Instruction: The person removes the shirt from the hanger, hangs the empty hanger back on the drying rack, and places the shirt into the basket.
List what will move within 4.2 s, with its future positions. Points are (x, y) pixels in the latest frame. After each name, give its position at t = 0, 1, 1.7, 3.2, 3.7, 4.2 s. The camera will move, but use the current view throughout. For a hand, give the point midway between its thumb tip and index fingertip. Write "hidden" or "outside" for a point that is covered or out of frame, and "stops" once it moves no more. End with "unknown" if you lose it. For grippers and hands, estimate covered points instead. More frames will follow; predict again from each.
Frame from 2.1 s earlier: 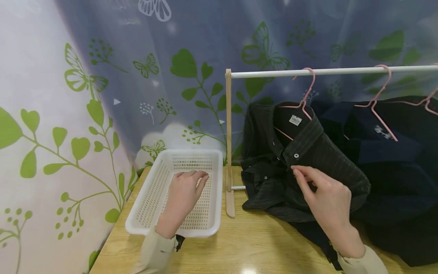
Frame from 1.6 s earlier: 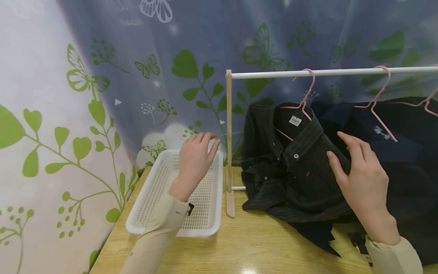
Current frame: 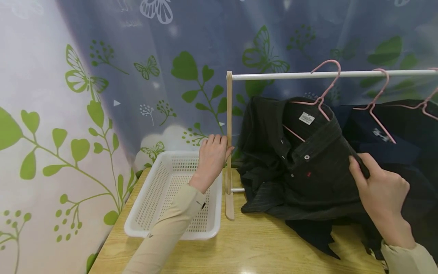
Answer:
dark gray pinstriped shirt: (301, 165) (307, 193) (306, 206) (287, 207) (283, 204) (265, 203)
pink wire hanger: (317, 112) (314, 153) (305, 171) (282, 172) (280, 169) (264, 168)
left hand: (230, 144) (229, 144) (229, 144) (213, 179) (210, 177) (198, 182)
right hand: (349, 158) (351, 187) (349, 197) (326, 197) (324, 194) (311, 187)

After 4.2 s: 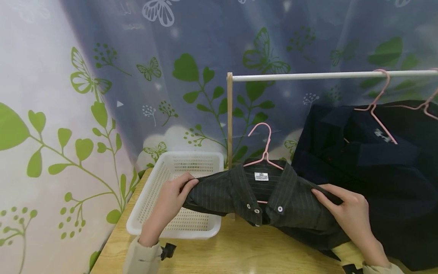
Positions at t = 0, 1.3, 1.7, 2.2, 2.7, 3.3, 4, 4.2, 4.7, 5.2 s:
dark gray pinstriped shirt: (266, 203) (257, 204) (257, 204) (259, 205) (259, 204) (256, 205) (249, 204) stops
pink wire hanger: (264, 168) (255, 171) (254, 172) (254, 172) (252, 170) (245, 174) (234, 179) (227, 177) (229, 177) (233, 180)
left hand: (199, 182) (196, 187) (199, 188) (205, 190) (208, 185) (218, 179) (216, 178) (210, 176) (212, 178) (215, 180)
right hand: (311, 187) (298, 186) (297, 186) (298, 186) (296, 185) (287, 189) (283, 190) (297, 181) (288, 178) (289, 182)

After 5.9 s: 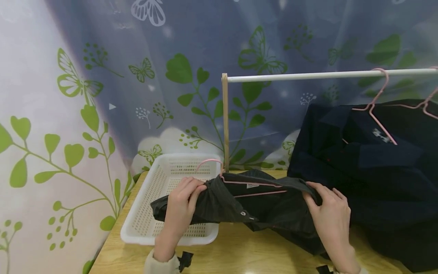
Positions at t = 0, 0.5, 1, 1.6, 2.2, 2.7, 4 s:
dark gray pinstriped shirt: (246, 205) (248, 206) (246, 206) (242, 205) (240, 212) (242, 216) (248, 219)
pink wire hanger: (226, 184) (221, 183) (219, 184) (214, 172) (230, 182) (238, 191) (288, 183)
left hand: (207, 185) (202, 183) (199, 183) (196, 177) (207, 183) (215, 188) (200, 183)
right hand: (300, 185) (302, 183) (299, 188) (283, 188) (278, 190) (260, 192) (316, 184)

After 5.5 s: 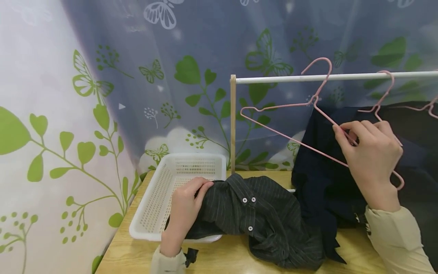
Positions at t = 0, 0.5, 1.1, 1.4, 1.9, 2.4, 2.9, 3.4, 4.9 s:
dark gray pinstriped shirt: (253, 217) (253, 217) (252, 217) (253, 217) (259, 220) (266, 222) stops
pink wire hanger: (312, 120) (303, 128) (302, 127) (298, 127) stops
left hand: (213, 183) (214, 183) (214, 183) (217, 183) (248, 180) (273, 203) (274, 224) (238, 209) (261, 216)
right hand: (336, 128) (323, 133) (323, 135) (316, 142) (289, 168) (277, 196) (276, 215) (289, 234) (267, 216)

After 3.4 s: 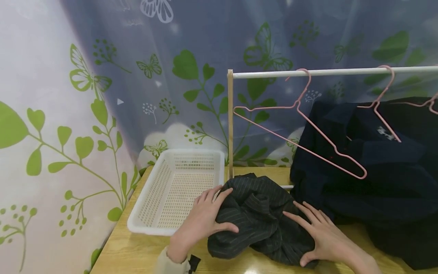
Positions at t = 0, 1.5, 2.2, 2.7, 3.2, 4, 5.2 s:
dark gray pinstriped shirt: (261, 217) (263, 215) (264, 221) (264, 219) (264, 220) (272, 201) (178, 157)
left hand: (235, 205) (259, 212) (258, 222) (260, 224) (257, 223) (267, 200) (178, 157)
right hand: (286, 230) (264, 212) (266, 220) (266, 215) (266, 217) (281, 193) (194, 156)

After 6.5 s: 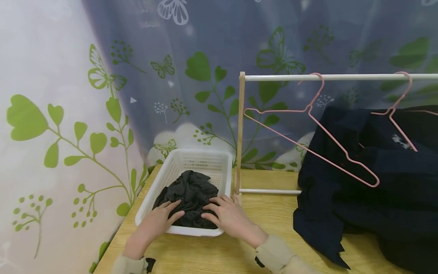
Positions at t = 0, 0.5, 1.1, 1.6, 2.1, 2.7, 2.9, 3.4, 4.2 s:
navy blue shirt: (369, 175) (369, 175) (369, 175) (369, 175) (369, 175) (372, 181) (372, 180) (372, 180) (377, 190)
pink wire hanger: (392, 119) (392, 119) (392, 119) (392, 119) (392, 119) (392, 120) (391, 121) (393, 120) (408, 135)
left hand: (185, 204) (185, 192) (211, 186) (229, 171) (234, 152) (240, 146) stops
right hand: (204, 209) (211, 199) (246, 191) (315, 162) (404, 143) (413, 157) (411, 157) (416, 156) (432, 173)

